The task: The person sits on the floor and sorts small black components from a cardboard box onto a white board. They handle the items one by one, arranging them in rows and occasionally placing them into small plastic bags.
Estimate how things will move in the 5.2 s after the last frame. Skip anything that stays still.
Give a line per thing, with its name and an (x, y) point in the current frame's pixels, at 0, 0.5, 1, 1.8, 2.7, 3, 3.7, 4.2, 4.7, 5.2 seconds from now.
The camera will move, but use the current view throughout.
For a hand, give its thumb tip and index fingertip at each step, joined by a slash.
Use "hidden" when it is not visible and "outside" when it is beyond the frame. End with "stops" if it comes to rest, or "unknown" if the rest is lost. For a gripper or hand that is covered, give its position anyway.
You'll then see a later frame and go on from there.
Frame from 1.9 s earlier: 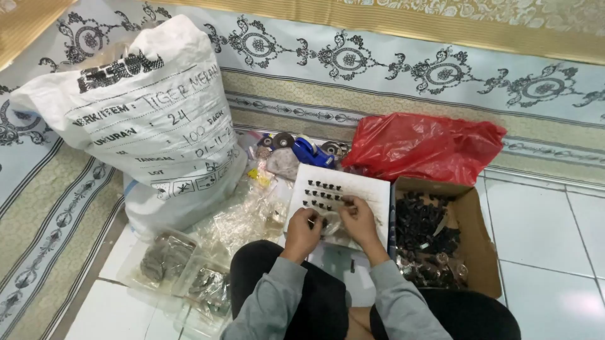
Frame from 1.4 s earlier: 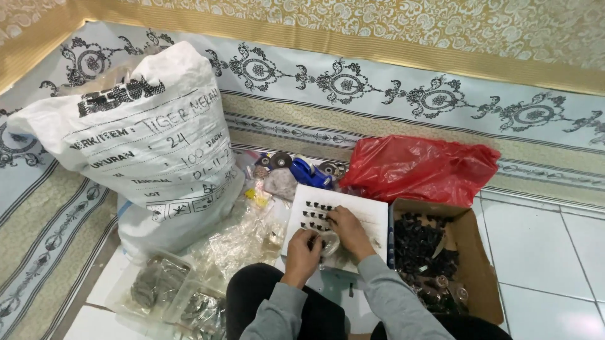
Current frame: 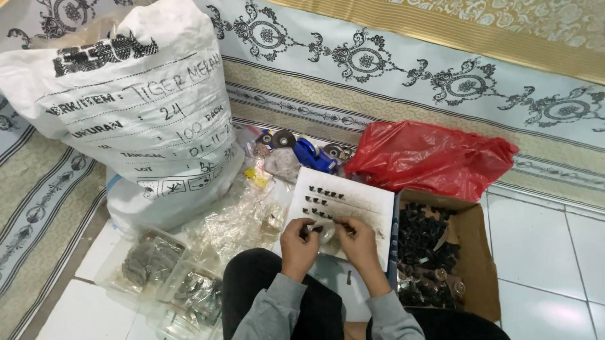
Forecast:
small clear plastic bag: (326, 233) (319, 230) (319, 233) (323, 231) (324, 229) (324, 228) (324, 238) (319, 236) (313, 236) (308, 232)
bunch of small black clips: (334, 195) (334, 195) (334, 195) (334, 195) (331, 193) (343, 194) (329, 231) (320, 228) hidden hidden
left hand: (311, 233)/(313, 224) (306, 232)/(309, 224) (306, 230)/(310, 222) (318, 228)/(323, 223) (309, 228)/(315, 223) (310, 226)/(315, 222) (322, 237)/(326, 232) (307, 230)/(311, 229) (300, 229)/(301, 227) (292, 227)/(296, 225)
right hand: (338, 225)/(336, 218) (321, 217)/(317, 216) (324, 206)/(321, 201) (325, 225)/(320, 232) (322, 197)/(330, 194) (334, 194)/(335, 197) (329, 229)/(327, 236) (335, 241)/(322, 231) (325, 222)/(325, 213) (314, 209)/(315, 198)

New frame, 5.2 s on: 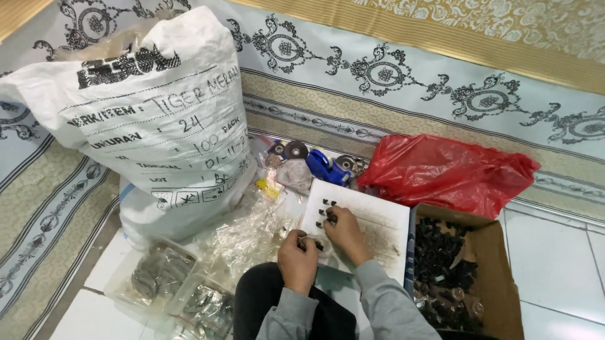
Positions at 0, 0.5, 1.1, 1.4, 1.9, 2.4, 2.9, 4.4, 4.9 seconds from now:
small clear plastic bag: (320, 247) (318, 244) (316, 243) (323, 250) (320, 244) (318, 245) (319, 244) (362, 276) (390, 302)
bunch of small black clips: (331, 216) (336, 206) (323, 242) (325, 242) (326, 240) hidden hidden hidden hidden
left hand: (305, 241)/(308, 239) (302, 237)/(306, 237) (315, 240)/(317, 234) (316, 243)/(322, 241) (313, 243)/(318, 239) (303, 246)/(309, 244) (306, 244)/(312, 244) (361, 278)/(358, 271) (395, 308)/(395, 290)
right hand: (326, 222)/(327, 211) (334, 207)/(335, 195) (318, 244)/(316, 252) (328, 246)/(322, 235) (321, 245)/(324, 236) (317, 224)/(323, 201) (327, 210)/(330, 192) (363, 272)/(366, 266) (400, 277)/(399, 267)

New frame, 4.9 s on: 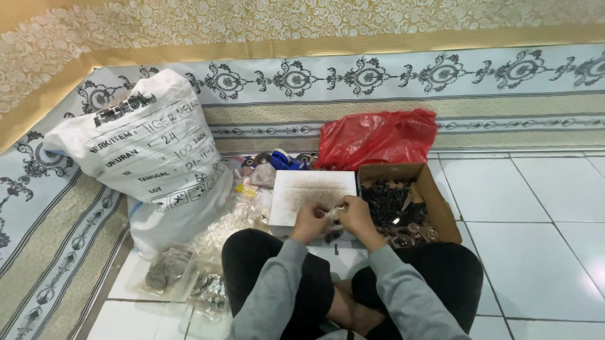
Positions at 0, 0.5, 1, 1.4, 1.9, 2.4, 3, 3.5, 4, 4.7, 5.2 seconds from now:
small clear plastic bag: (333, 224) (339, 213) (339, 207) (336, 206) (331, 198) (326, 179) (324, 201) (325, 196) stops
left hand: (329, 219)/(328, 210) (338, 196)/(337, 194) (328, 195)/(327, 191) (332, 189)/(329, 187) (326, 185)/(324, 183) (318, 172)/(320, 167) (320, 187)/(313, 184) (326, 198)/(323, 184) (326, 229)/(326, 225) (322, 230)/(324, 227) (323, 235)/(324, 205)
right hand: (339, 209)/(338, 203) (338, 203)/(340, 204) (347, 199)/(346, 194) (342, 194)/(343, 192) (340, 190)/(339, 189) (331, 172)/(326, 165) (345, 218)/(333, 209) (344, 221)/(334, 206) (338, 222)/(334, 214) (339, 216)/(335, 213) (339, 227)/(330, 213)

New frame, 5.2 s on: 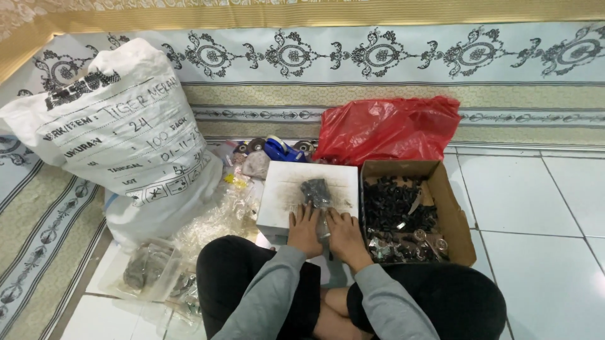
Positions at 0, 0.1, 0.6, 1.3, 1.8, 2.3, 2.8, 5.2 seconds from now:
left hand: (315, 244)/(319, 207) (311, 239)/(317, 203) (311, 243)/(319, 211) (319, 238)/(321, 232) (312, 221)/(311, 221) (311, 234)/(312, 226) (309, 203)/(308, 205) unknown
right hand: (335, 233)/(326, 215) (333, 228)/(327, 212) (330, 231)/(326, 228) (337, 237)/(331, 235) (331, 221)/(331, 221) (326, 234)/(327, 221) (328, 199)/(327, 201) (303, 158)/(309, 160)

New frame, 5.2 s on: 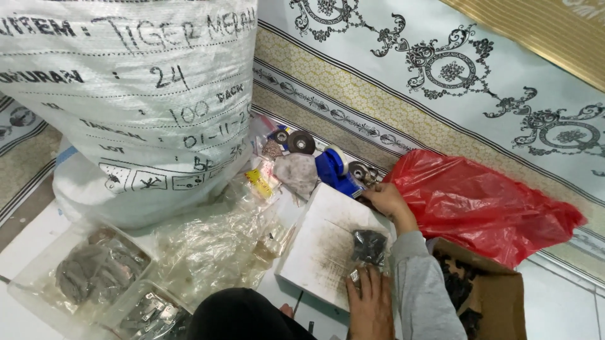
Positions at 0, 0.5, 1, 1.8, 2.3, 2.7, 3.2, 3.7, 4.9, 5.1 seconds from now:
small clear plastic bag: hidden hidden (369, 249) (366, 252) (368, 252) (370, 251) (374, 317) (381, 308) (99, 286) (106, 277)
right hand: (362, 193)/(366, 195) (361, 197)/(364, 200) (364, 199)/(364, 197) (374, 273)/(382, 265) (369, 274)/(393, 285) (393, 316)/(395, 311) (401, 337)/(394, 315) (402, 321)/(404, 313) (109, 278)/(115, 249) (116, 312)/(96, 285)

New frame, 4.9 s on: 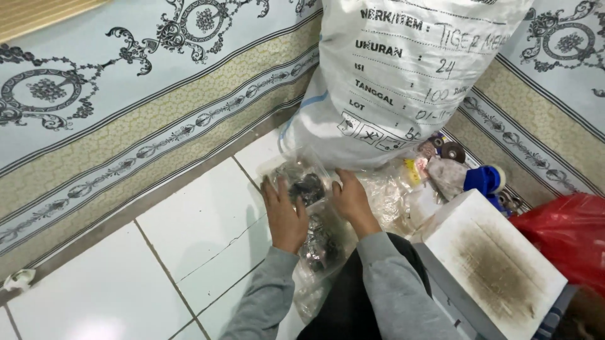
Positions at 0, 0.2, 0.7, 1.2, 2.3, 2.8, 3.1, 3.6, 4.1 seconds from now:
left hand: (299, 197)/(280, 177) (313, 205)/(304, 182) (372, 264)/(370, 238) outside/(468, 323) outside outside (533, 337)/(530, 338) outside outside
right hand: (333, 181)/(335, 166) (325, 205)/(314, 185) (407, 284)/(418, 259) outside outside outside outside outside outside

